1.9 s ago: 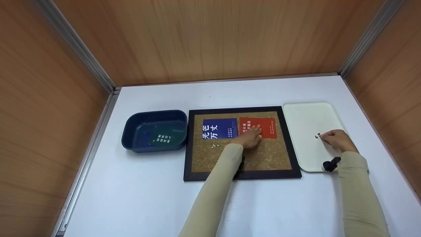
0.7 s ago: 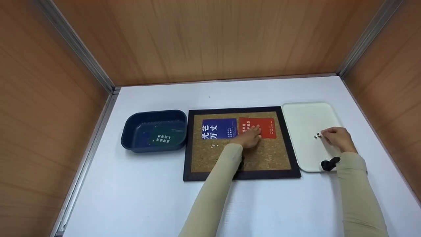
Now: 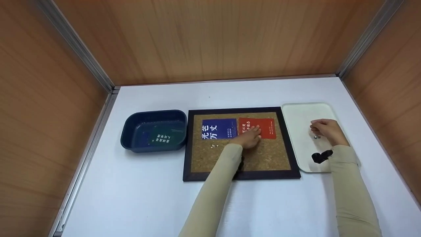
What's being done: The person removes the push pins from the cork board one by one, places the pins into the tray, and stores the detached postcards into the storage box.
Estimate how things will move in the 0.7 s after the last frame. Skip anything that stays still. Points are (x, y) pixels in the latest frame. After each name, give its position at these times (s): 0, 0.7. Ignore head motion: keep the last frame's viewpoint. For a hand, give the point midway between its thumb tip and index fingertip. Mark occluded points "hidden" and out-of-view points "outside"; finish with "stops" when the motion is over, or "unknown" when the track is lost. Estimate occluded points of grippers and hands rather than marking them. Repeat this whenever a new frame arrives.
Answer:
right hand: (309, 123) (292, 120)

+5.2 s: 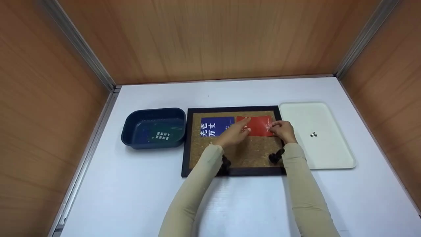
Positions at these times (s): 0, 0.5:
left hand: (248, 124) (218, 114)

